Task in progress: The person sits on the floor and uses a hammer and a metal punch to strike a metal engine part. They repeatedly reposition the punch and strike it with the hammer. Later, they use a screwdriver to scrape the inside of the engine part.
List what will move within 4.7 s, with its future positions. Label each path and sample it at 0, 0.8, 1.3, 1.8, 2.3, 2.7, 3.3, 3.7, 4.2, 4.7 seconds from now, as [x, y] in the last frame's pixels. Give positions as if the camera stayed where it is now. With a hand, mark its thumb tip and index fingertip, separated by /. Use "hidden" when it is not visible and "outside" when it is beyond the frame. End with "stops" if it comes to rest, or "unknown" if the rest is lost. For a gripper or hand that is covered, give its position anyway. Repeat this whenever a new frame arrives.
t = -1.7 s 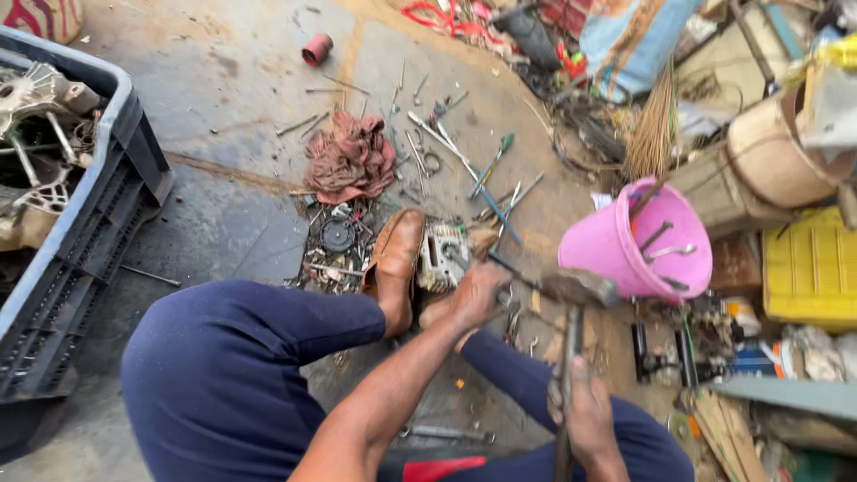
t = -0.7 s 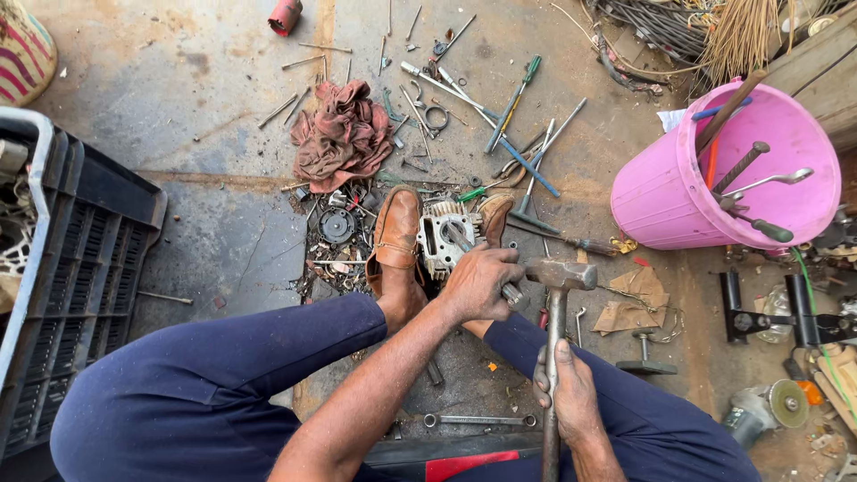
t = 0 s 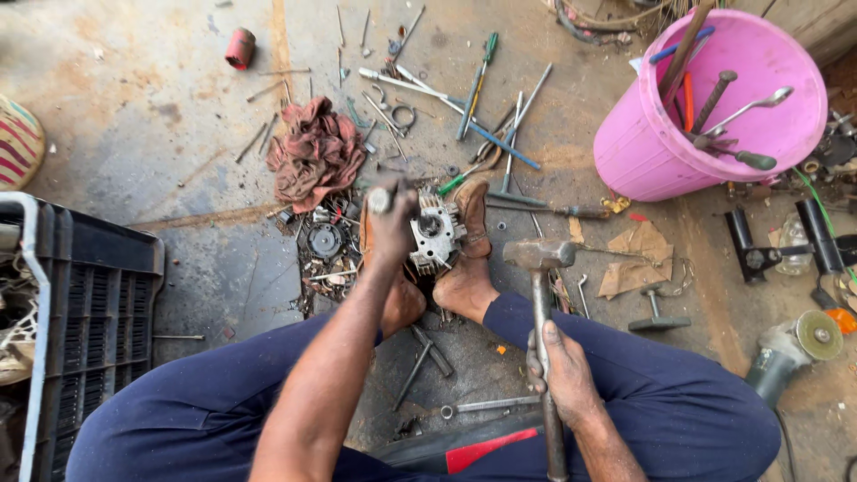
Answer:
steel-handled sledge hammer: [541, 301] [563, 309] [601, 329] [485, 360] [475, 370] [470, 366] [468, 363] [472, 368] stops
metal punch rod: [383, 205] [360, 226] [393, 226] [344, 261] [403, 237] [411, 232] [372, 243] [384, 291] stops
finned metal engine cylinder head: [433, 232] [433, 232] [433, 232] [433, 232] [425, 234] [429, 231] [387, 211] [387, 211] [425, 215] [390, 226]
left hand: [413, 196]/[404, 207] [381, 201]/[381, 214] [389, 217]/[383, 210] [400, 274]/[370, 215] [419, 288]/[389, 195] [417, 269]/[405, 191] [399, 244]/[382, 246] [384, 246]/[322, 219] [433, 240]/[414, 179] [404, 249]/[368, 218]
right hand: [552, 325]/[528, 348] [569, 333]/[547, 356] [569, 354]/[577, 356] [484, 400]/[496, 403] [475, 403]/[488, 403] [471, 400]/[481, 402] [477, 398]/[489, 397] [481, 403]/[492, 405] [478, 395]/[487, 393] [477, 401]/[490, 405]

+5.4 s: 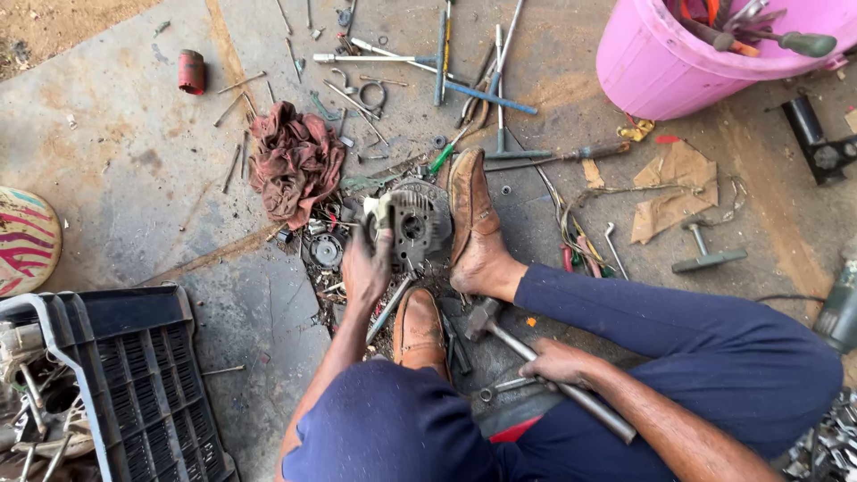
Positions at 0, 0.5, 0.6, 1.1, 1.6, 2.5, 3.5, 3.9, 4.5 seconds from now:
metal punch rod: [388, 308] [388, 308] [388, 308] [388, 308] [388, 308] [384, 300] [366, 241] [360, 226] [391, 234]
left hand: [391, 230]/[364, 227] [375, 234]/[382, 251] [382, 233]/[384, 251] [383, 233]/[377, 238] [377, 225]/[374, 225] [379, 317]/[375, 299] [401, 255]/[362, 229] [394, 252]/[373, 210] [413, 253]/[393, 215]

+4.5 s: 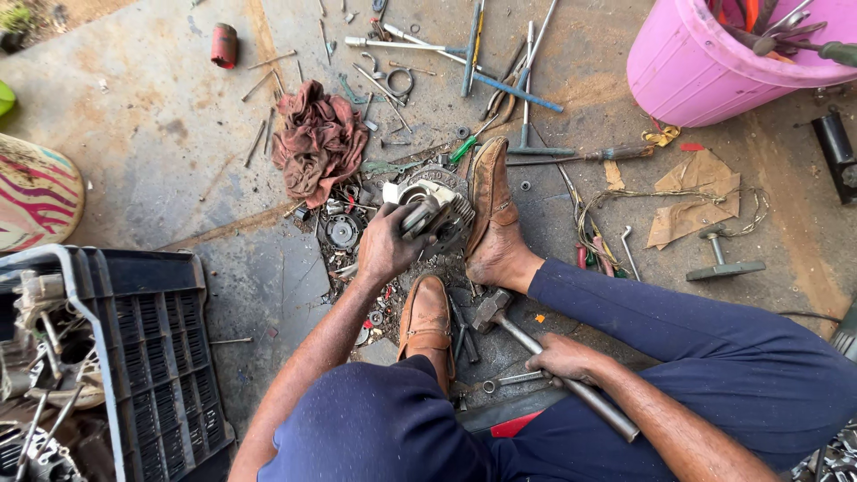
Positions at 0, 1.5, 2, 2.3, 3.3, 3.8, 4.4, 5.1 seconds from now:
steel-handled sledge hammer: [520, 335] [518, 329] [517, 322] [515, 321] [514, 325] [516, 332] [508, 331] [502, 331]
metal punch rod: [416, 218] [388, 194] [336, 175] [325, 192] [394, 241] [413, 219] [364, 153] [398, 162]
left hand: [435, 241]/[417, 203] [399, 195]/[388, 206] [358, 176]/[336, 202] [343, 194]/[312, 188] [436, 248]/[418, 183] [422, 235]/[407, 194] [408, 147]/[396, 179] [429, 152]/[431, 176]
right hand: [528, 365]/[536, 364] [526, 362]/[537, 364] [525, 349]/[533, 351] [524, 348]/[531, 347] [527, 357]/[535, 358] [527, 361]/[535, 360] [517, 361]/[528, 360] [511, 363]/[525, 365]

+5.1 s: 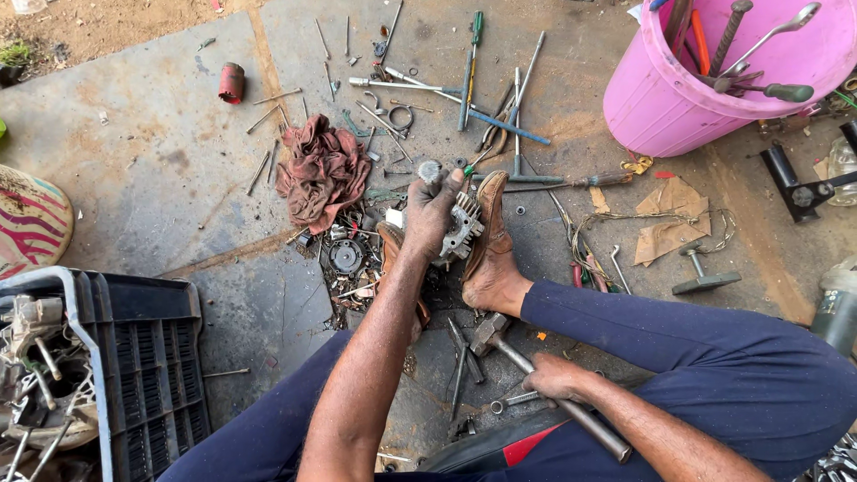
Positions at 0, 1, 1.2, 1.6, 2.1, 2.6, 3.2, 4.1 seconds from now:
steel-handled sledge hammer: [514, 355] [573, 285] [577, 232] outside [624, 253] [588, 284] [672, 297] [595, 303]
metal punch rod: [430, 181] [451, 172] [476, 196] [488, 197] [432, 180] [427, 194] [481, 228] [432, 216]
left hand: [457, 173]/[455, 196] [481, 173]/[468, 195] [496, 191]/[488, 199] [497, 198]/[492, 203] [462, 175]/[447, 194] [459, 189]/[443, 211] [493, 224]/[482, 225] [468, 206]/[449, 227]
right hand: [525, 387]/[539, 388] [558, 326]/[562, 310] [584, 252]/[564, 264] [588, 227]/[573, 223] [638, 283]/[618, 308] [603, 310]/[586, 336] [641, 358]/[619, 331] [604, 337]/[586, 350]

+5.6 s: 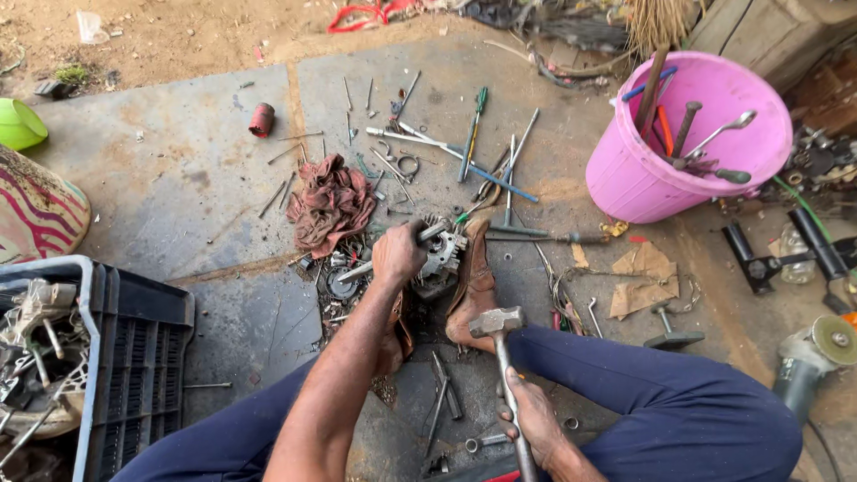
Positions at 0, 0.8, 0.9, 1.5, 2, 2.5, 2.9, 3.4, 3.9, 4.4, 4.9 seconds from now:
steel-handled sledge hammer: [503, 359] [496, 359] [496, 360] [495, 360] [495, 362] [495, 362] [495, 363] [508, 347] [565, 256] [597, 241] [564, 275]
metal punch rod: [395, 249] [406, 247] [406, 247] [424, 217] [415, 182] [432, 188] [446, 202] [458, 214] [475, 212] [463, 196] [431, 219]
left hand: [426, 240]/[423, 229] [428, 242]/[433, 228] [427, 244]/[433, 227] [425, 235]/[421, 217] [443, 185]/[432, 198] [457, 199]/[443, 201] [466, 214]/[459, 215] [474, 223]/[464, 223] [484, 234]/[484, 224] [480, 209]/[469, 211] [457, 220]/[442, 226]
right hand: [512, 371]/[499, 397] [502, 369]/[491, 399] [502, 371]/[492, 400] [502, 372]/[493, 401] [501, 372]/[491, 402] [501, 372]/[492, 402] [500, 373]/[491, 403] [516, 365]/[503, 392] [536, 284]/[540, 288] [603, 275]/[575, 291] [574, 300]/[552, 322]

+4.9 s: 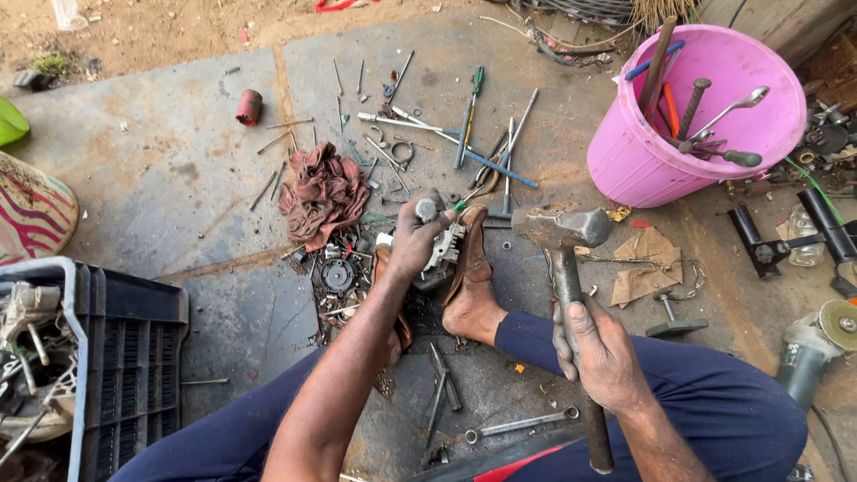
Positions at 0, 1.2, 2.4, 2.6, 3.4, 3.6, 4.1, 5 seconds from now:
steel-handled sledge hammer: [566, 274] [727, 387] [599, 335] [595, 336] [769, 402] [543, 286] [559, 325] [606, 354]
metal punch rod: [424, 214] [476, 247] [420, 211] [424, 214] [470, 236] [468, 227] [423, 206] [474, 263]
left hand: [452, 214]/[437, 222] [481, 248]/[479, 245] [451, 215]/[429, 225] [455, 217]/[433, 226] [480, 243]/[474, 240] [475, 248]/[477, 234] [449, 208]/[433, 214] [477, 263]/[471, 255]
right hand: [577, 302]/[554, 324] [714, 415]/[654, 374] [598, 372]/[572, 362] [595, 373]/[569, 363] [602, 369]/[581, 336] [523, 349]/[520, 324] [562, 350]/[543, 361] [597, 390]/[567, 378]

